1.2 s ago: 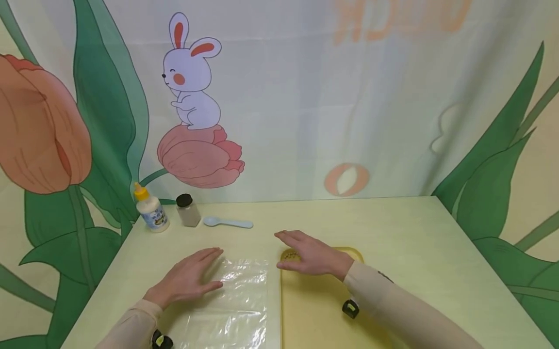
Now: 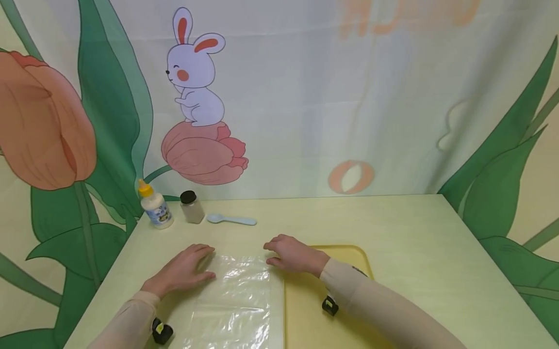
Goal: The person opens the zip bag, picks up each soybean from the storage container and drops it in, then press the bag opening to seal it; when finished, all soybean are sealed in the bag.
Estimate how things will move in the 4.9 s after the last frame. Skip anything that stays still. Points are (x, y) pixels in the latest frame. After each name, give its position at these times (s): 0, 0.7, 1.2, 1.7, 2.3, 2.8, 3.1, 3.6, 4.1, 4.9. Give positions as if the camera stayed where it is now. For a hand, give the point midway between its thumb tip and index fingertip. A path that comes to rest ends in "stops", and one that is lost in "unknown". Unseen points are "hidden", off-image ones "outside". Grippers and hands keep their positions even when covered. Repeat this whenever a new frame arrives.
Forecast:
left hand: (220, 255) (220, 252) (220, 256) (218, 256) (218, 256) (218, 256) (217, 259) (213, 257) (212, 258) (207, 262)

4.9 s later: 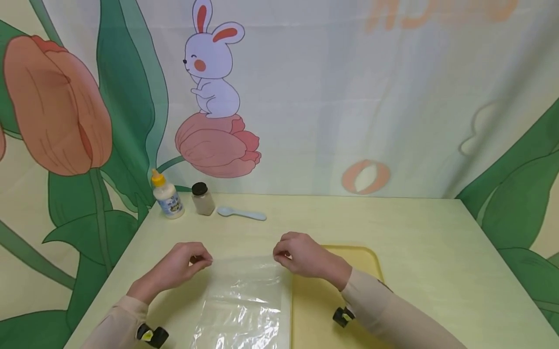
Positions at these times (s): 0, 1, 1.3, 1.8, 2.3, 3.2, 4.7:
clear plastic zip bag: (243, 306) (242, 314) stops
left hand: (217, 257) (216, 261) (215, 264) (217, 267) (216, 266) (215, 265) (237, 258)
right hand: (276, 252) (276, 262) (276, 264) (280, 266) (277, 265) (259, 263) (254, 258)

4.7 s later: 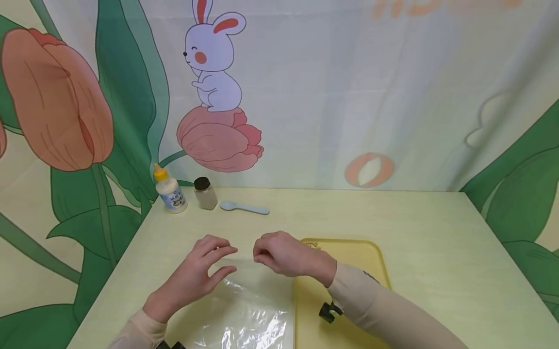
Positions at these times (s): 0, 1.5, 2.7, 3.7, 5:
clear plastic zip bag: (247, 309) (250, 311) (254, 306) (246, 295) (248, 293)
left hand: (241, 254) (252, 261) (259, 271) (265, 287) (257, 254)
right hand: (257, 253) (261, 251) (273, 238) (272, 227) (272, 235)

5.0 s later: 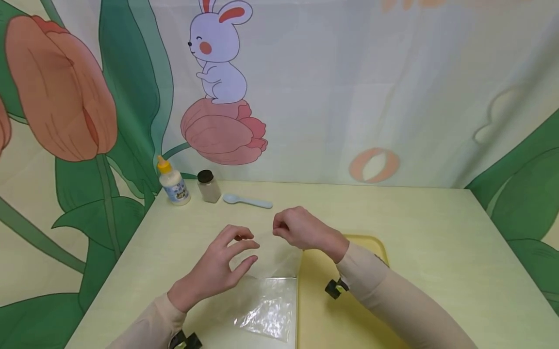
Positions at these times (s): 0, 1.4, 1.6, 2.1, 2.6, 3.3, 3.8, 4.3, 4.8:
right hand: (276, 229) (281, 223) (286, 221) (301, 221) (312, 224) (315, 232) (318, 236) stops

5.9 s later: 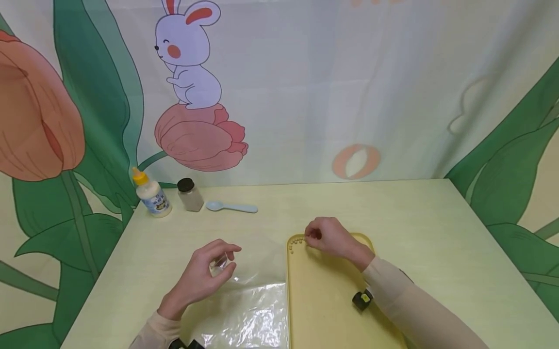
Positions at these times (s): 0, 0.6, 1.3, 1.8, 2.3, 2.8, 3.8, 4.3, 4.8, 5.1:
soybean: (306, 238) (298, 234) (282, 233) (265, 237) (267, 271) stops
right hand: (304, 234) (297, 230) (282, 230) (268, 233) (266, 233) (274, 228) (296, 229) (300, 234) stops

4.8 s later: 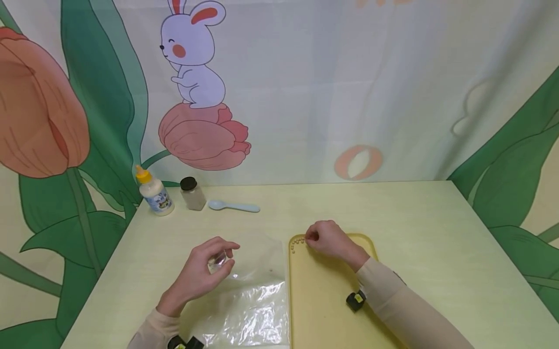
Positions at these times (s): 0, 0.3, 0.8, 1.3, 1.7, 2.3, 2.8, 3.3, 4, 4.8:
soybean: hidden (307, 241) (308, 242) (308, 242) (308, 242) (308, 240) (305, 238) (300, 233) (290, 230) (270, 234)
right hand: (305, 236) (305, 236) (307, 238) (307, 238) (306, 238) (306, 237) (305, 233) (300, 229) (290, 226) (273, 231)

